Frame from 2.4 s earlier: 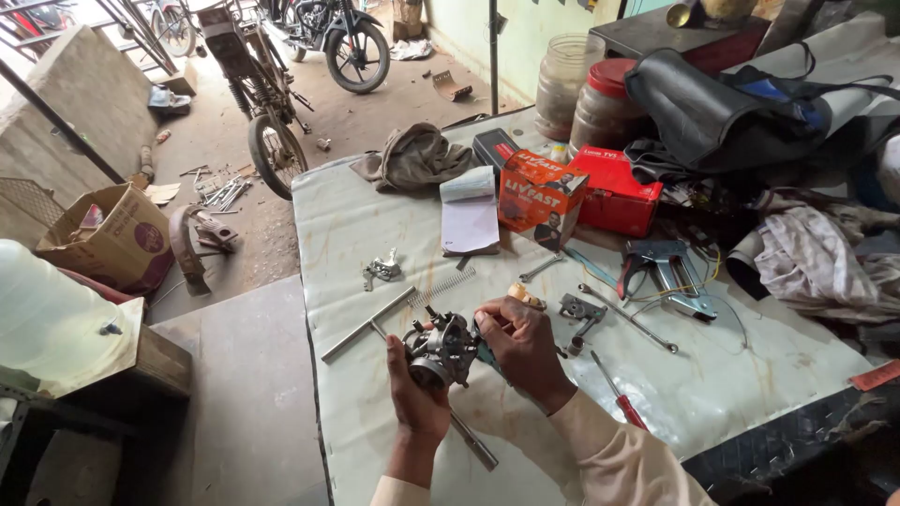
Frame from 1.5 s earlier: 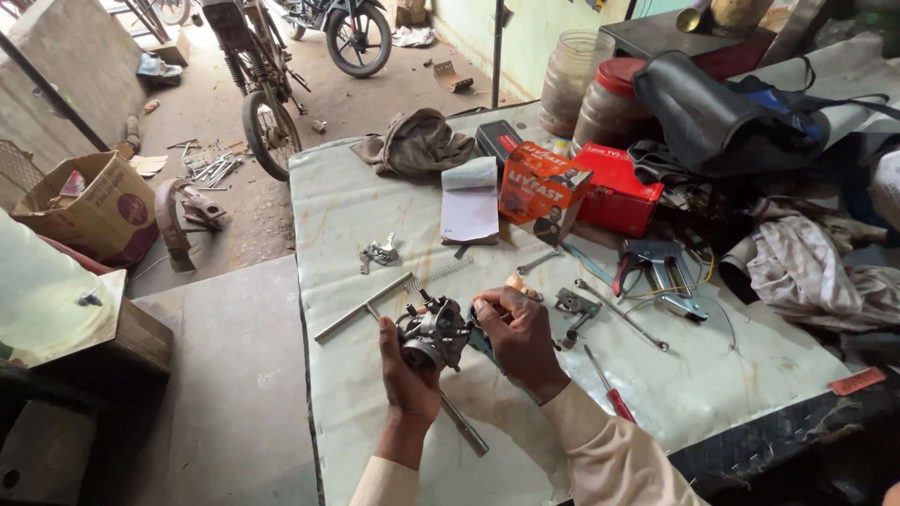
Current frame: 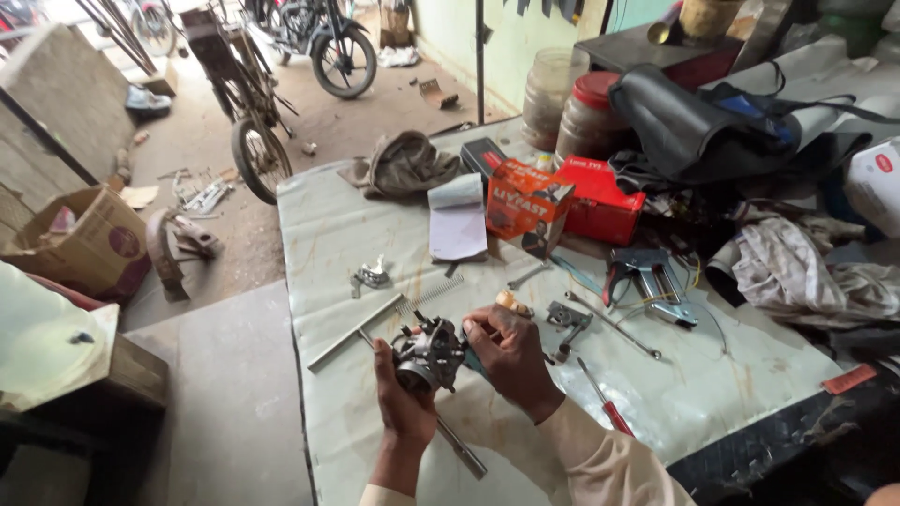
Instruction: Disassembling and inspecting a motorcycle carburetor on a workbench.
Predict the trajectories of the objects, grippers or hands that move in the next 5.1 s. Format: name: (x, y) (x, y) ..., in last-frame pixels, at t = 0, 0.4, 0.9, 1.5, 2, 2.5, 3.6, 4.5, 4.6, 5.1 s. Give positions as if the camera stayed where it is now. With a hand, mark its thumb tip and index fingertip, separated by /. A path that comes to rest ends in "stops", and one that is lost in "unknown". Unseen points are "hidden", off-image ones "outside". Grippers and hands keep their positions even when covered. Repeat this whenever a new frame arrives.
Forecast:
left hand: (376, 344)/(414, 334) (380, 344)/(417, 331) (376, 338)/(415, 326) (378, 340)/(417, 327) (375, 343)/(412, 330) (374, 336)/(414, 322) (396, 339)/(426, 329) (403, 328)/(417, 326) (399, 330)/(414, 325) (393, 333)/(409, 320)
right hand: (470, 325)/(466, 325) (473, 320)/(472, 319) (467, 315)/(463, 315) (463, 320)/(461, 318) (455, 327)/(455, 328) (454, 327)/(448, 322) (447, 339)/(448, 324) (442, 335)/(440, 317) (444, 336)/(445, 320) (446, 334)/(446, 325)

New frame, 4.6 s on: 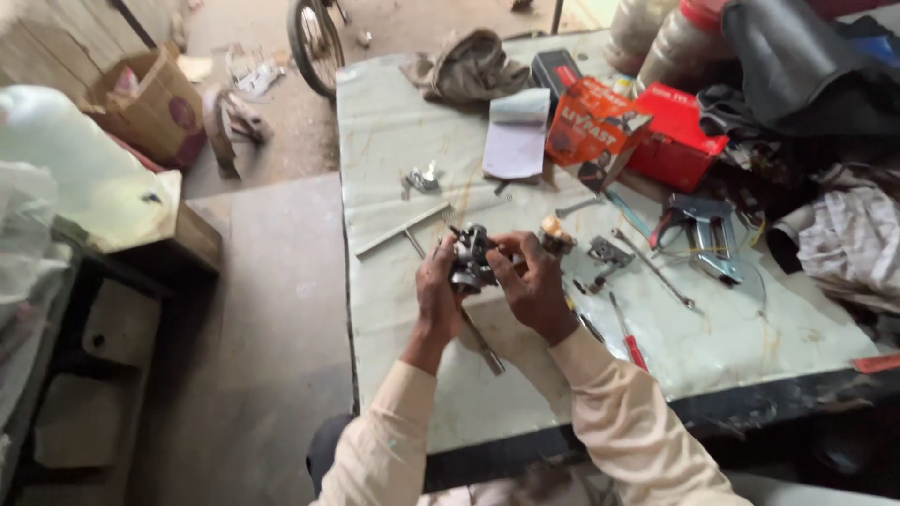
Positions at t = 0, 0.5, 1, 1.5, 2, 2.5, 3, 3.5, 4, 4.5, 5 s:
grey metal carburetor body: (472, 259) (469, 257) (468, 258) (471, 253) (465, 253) (467, 253) (455, 249) (418, 242) (426, 243) (446, 246) (424, 237)
left hand: (447, 241)/(462, 239) (440, 243)/(456, 234) (437, 244)/(454, 237) (441, 236)/(458, 233) (438, 236)/(455, 231) (434, 236)/(448, 229) (410, 233)/(441, 227) (362, 237)/(411, 225) (377, 229)/(420, 223) (418, 229)/(428, 228) (393, 228)/(408, 224)
right hand: (493, 256)/(496, 240) (495, 255)/(496, 245) (496, 252)/(497, 250) (493, 250)/(496, 254) (505, 247)/(501, 252) (505, 241)/(504, 242) (508, 229)/(507, 231) (472, 278)/(479, 278) (475, 300)/(484, 293) (559, 219)/(559, 221) (497, 328)/(504, 322)

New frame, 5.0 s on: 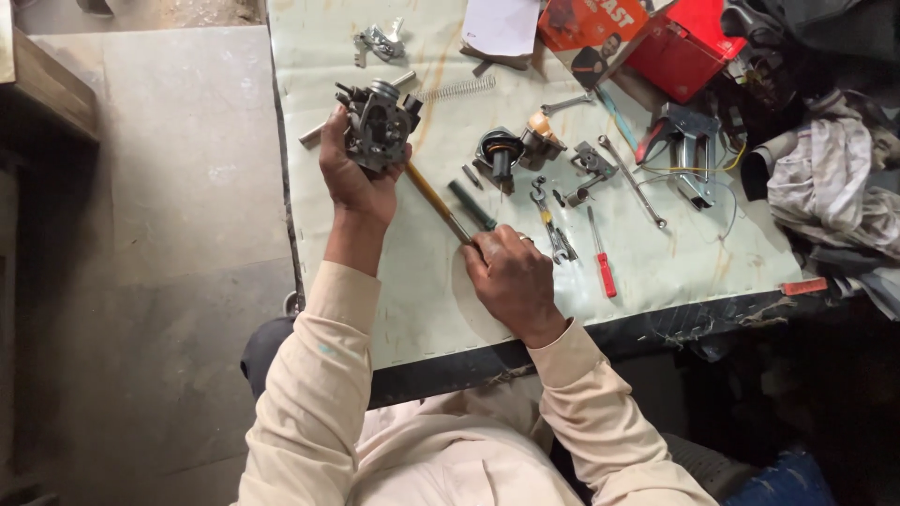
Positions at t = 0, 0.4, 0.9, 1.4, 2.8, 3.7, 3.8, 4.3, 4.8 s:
grey metal carburetor body: (378, 126) (383, 128) (419, 135) (429, 137) (438, 141) (441, 140) (445, 144) (446, 156) (447, 147)
left hand: (336, 110)/(356, 104) (341, 106)/(366, 106) (381, 113)/(384, 95) (397, 111)/(399, 92) (423, 115)/(411, 97) (426, 123)/(415, 102) stops
right hand: (465, 250)/(473, 243) (477, 251)/(486, 246) (492, 241)/(502, 230) (435, 289)/(445, 266) (331, 309)/(327, 267) (352, 275)/(370, 195) (350, 273)/(367, 194) (354, 332)/(359, 260) (357, 361)/(358, 291)

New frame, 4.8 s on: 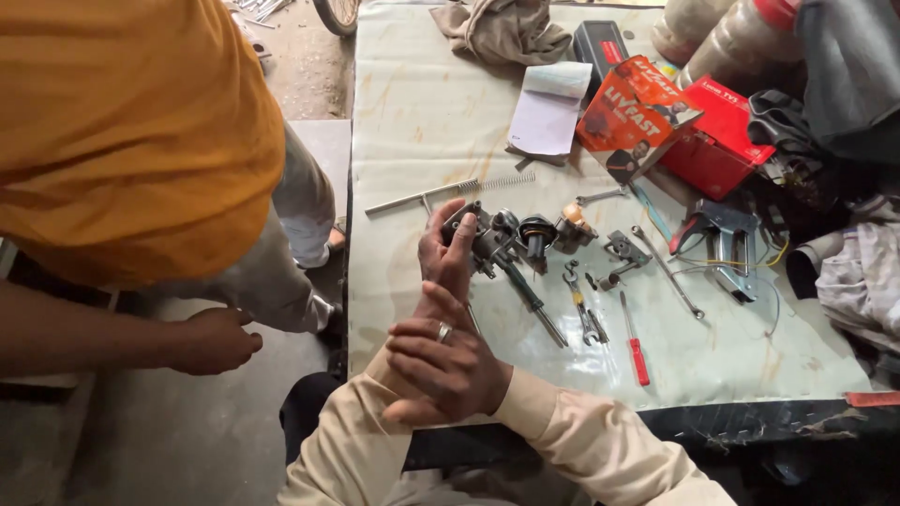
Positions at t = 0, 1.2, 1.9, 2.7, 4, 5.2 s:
grey metal carburetor body: (485, 238) (485, 231) (480, 226) (453, 222) (495, 259) (489, 260)
left hand: (469, 217)/(465, 202) (464, 209)/(461, 196) (453, 208)/(458, 197) (419, 205)/(433, 199) (468, 241)/(460, 225) (509, 306)/(466, 222)
right hand: (390, 419)/(397, 355) (432, 408)/(404, 331) (453, 349)/(482, 329) (504, 374)/(505, 358) (535, 390)/(538, 379) (643, 376)/(647, 360)

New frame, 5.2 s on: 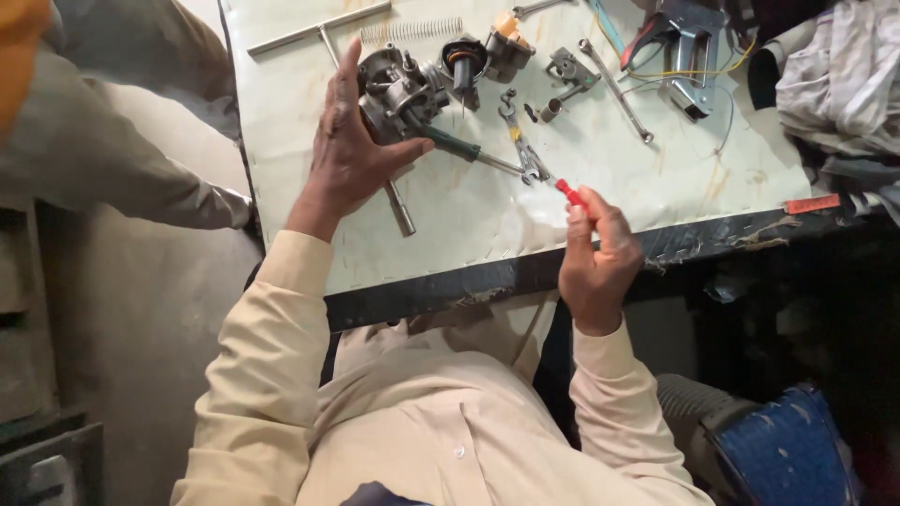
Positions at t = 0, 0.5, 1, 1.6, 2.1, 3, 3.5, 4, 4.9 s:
grey metal carburetor body: (398, 93) (393, 105) (408, 138) (413, 144) (403, 147) (404, 150) (415, 161) (423, 167) (428, 182)
red-handled screwdriver: (560, 184) (520, 189) (516, 188) (503, 154) (537, 157) (583, 138) (543, 178) (536, 196) (526, 223)
short metal coil spring: (551, 110) (551, 110) (551, 110) (551, 110) (551, 110) (562, 122) (503, 148) (491, 160) (489, 186)
left hand: (428, 148)/(350, 36) (397, 132)/(358, 61) (408, 189)/(367, 93) (427, 194)/(362, 94) (421, 200)/(338, 90) (424, 206)/(359, 93) (423, 213)/(364, 103) (435, 207)/(391, 134) (433, 210)/(400, 144)
right hand: (579, 207)/(585, 190) (535, 203)/(540, 186) (529, 199)/(542, 186) (526, 165)/(551, 135) (562, 158)/(594, 124) (556, 132)/(572, 114) (508, 154)/(509, 140) (502, 164)/(497, 151) (505, 191)/(500, 169)

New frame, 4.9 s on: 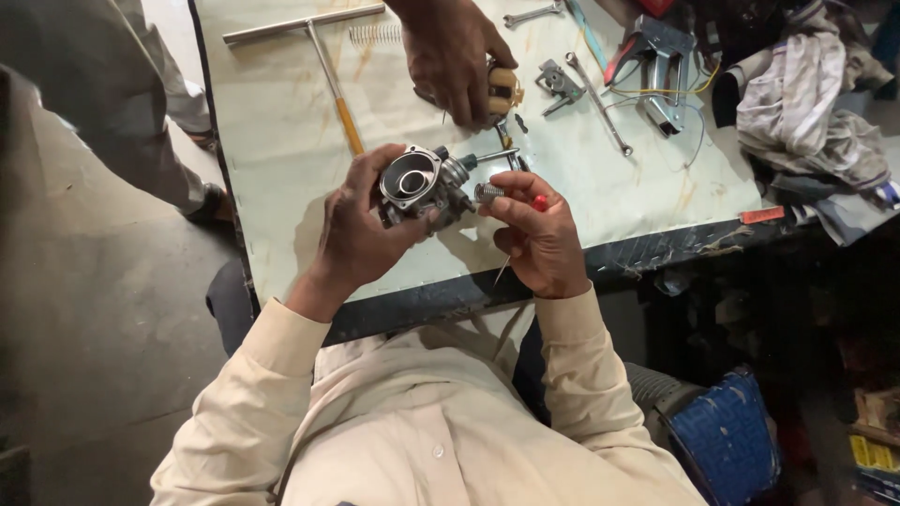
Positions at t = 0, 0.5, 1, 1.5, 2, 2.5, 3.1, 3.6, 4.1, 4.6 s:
grey metal carburetor body: (425, 187) (388, 199) (393, 200) (397, 203) (399, 205) (399, 227) (389, 231) (389, 241) (390, 234) (398, 235)
red-handled screwdriver: (525, 231) (513, 241) (480, 250) (479, 257) (478, 266) (479, 268) (468, 288) (472, 286) (473, 262) (487, 251)
short metal coil spring: (488, 194) (460, 214) (433, 213) (438, 217) (448, 219) (434, 232) (416, 243) (414, 247) (408, 235) (427, 231)
left hand: (431, 216)/(400, 150) (399, 224)/(343, 158) (408, 227)/(348, 162) (410, 230)/(351, 164) (415, 235)/(326, 170) (383, 240)/(357, 216) (382, 252)/(342, 187) (384, 243)/(337, 172) (380, 218)/(368, 179) (377, 210)/(380, 194)
right hand: (503, 199)/(498, 177) (467, 229)/(468, 200) (439, 228)/(450, 205) (440, 237)/(459, 202) (444, 237)/(457, 207) (436, 249)/(461, 205) (424, 261)/(441, 232) (433, 262)/(440, 229) (428, 244)/(436, 215) (443, 237)/(449, 214)

